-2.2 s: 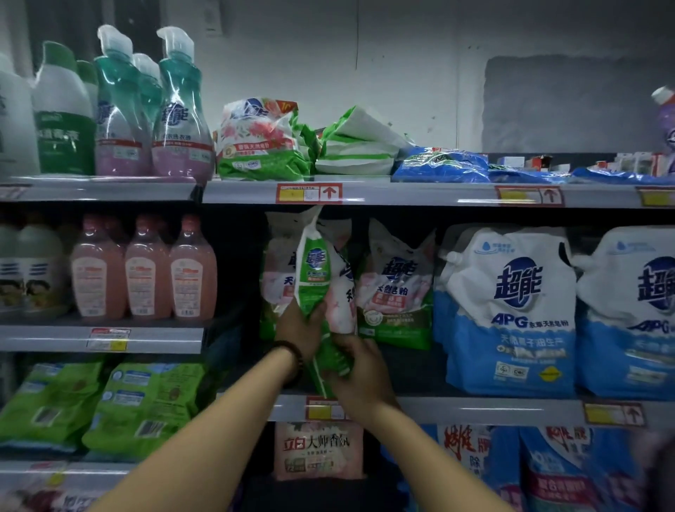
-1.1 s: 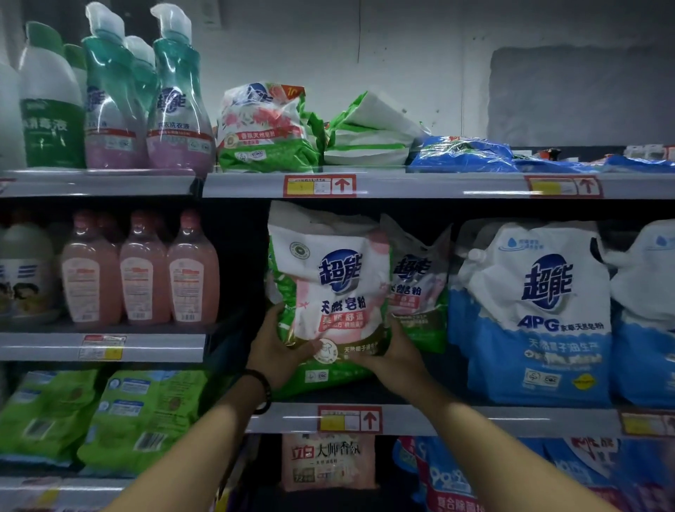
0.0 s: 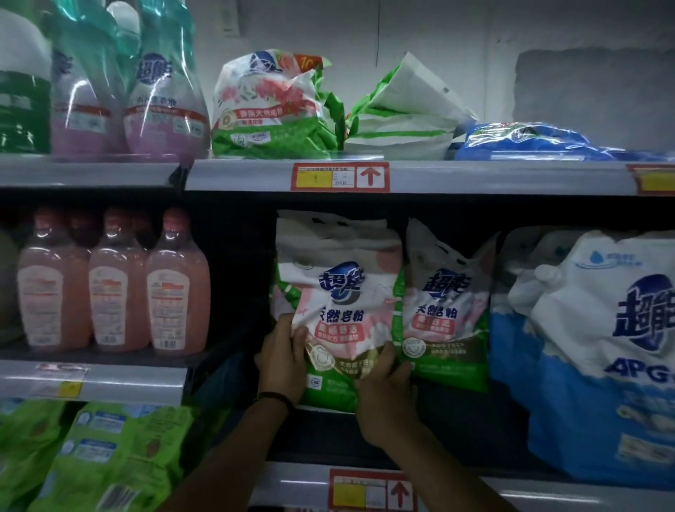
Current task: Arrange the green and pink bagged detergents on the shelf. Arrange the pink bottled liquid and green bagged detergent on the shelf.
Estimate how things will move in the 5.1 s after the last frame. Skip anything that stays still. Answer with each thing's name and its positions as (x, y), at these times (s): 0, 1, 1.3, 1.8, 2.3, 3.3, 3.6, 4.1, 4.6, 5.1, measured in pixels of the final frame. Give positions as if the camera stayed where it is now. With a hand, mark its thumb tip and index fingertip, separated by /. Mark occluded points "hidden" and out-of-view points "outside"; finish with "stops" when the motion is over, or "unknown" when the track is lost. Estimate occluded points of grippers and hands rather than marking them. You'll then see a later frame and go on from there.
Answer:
pink liquid bottle: (176, 287) (176, 287) (176, 287) (180, 284) (189, 282) (189, 278) (188, 278) (175, 278) stops
pink liquid bottle: (117, 285) (117, 285) (117, 285) (117, 285) (117, 285) (115, 284) (110, 288) (105, 288) (97, 288) (97, 288)
left hand: (300, 328)/(302, 323) (181, 371)/(85, 343) (191, 367)/(106, 335) (182, 367)/(89, 337) (176, 367)/(119, 349) (130, 264)/(130, 248) (125, 279)/(118, 234) (113, 281)/(142, 247) (72, 281)/(95, 218) (41, 291)/(63, 243)
right hand: (358, 376)/(394, 338) (248, 375)/(259, 361) (202, 340)/(228, 313) (166, 322)/(182, 304) (190, 304)/(200, 294) (155, 312)/(216, 312) (154, 311)/(215, 310) (147, 309)/(204, 310) stops

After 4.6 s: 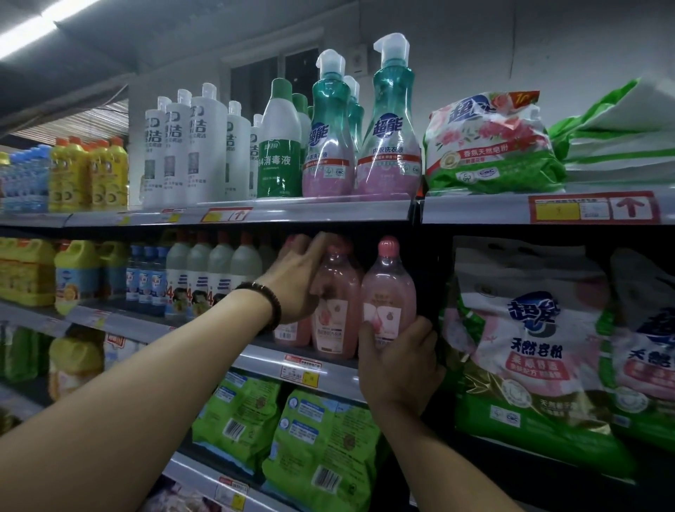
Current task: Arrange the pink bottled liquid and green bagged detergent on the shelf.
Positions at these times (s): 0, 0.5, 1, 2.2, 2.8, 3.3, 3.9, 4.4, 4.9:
pink liquid bottle: (293, 306) (289, 296) (287, 294) (296, 297) (288, 296) stops
green and blue detergent bag: (325, 452) (325, 452) (325, 452) (325, 452) (325, 452) (325, 452) (327, 446) (310, 468) outside
left hand: (315, 292)/(334, 244) (291, 298)/(303, 262) (296, 299)/(284, 258) (288, 293)/(316, 265) (268, 301)/(312, 265) (294, 391)/(294, 357) outside/(323, 459) outside/(288, 454) outside
right hand: (371, 323)/(408, 328) (369, 321)/(409, 327) (367, 323)/(405, 325) (363, 338)/(401, 330) (367, 340)/(407, 327) (325, 503)/(342, 484) (346, 463)/(354, 490) (323, 456)/(323, 473) outside

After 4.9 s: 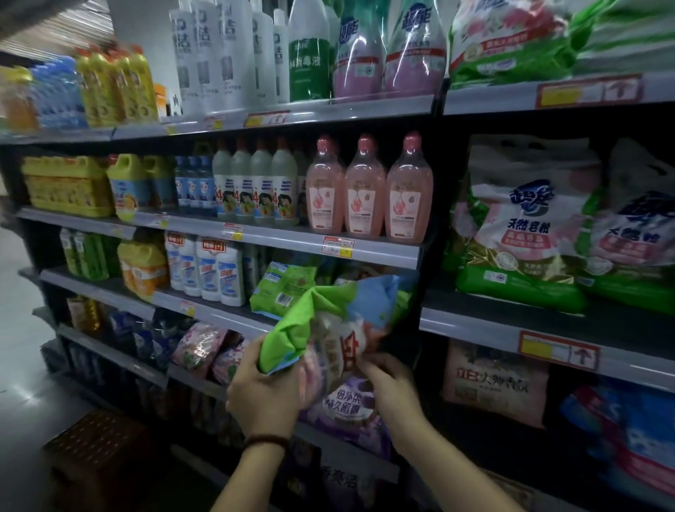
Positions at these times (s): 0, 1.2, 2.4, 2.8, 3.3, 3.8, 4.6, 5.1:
green and blue detergent bag: (329, 338) (355, 318) (361, 305) (360, 304) (370, 303) stops
green and blue detergent bag: (283, 288) (283, 288) (283, 288) (287, 283) (299, 277) (306, 350) (287, 354) (274, 311)
left hand: (300, 350)/(278, 343) (366, 365)/(334, 321) (317, 320)/(311, 303) (315, 296)/(292, 279) (285, 283)/(280, 275) (267, 339)/(273, 350) (252, 341)/(248, 370) (268, 337)/(262, 317)
right hand: (353, 360)/(353, 365) (363, 316)/(368, 306) (345, 361)/(354, 307) (346, 363)/(353, 309) (338, 345)/(349, 314) (332, 377)/(333, 379) (316, 371)/(320, 353) (299, 321)/(305, 307)

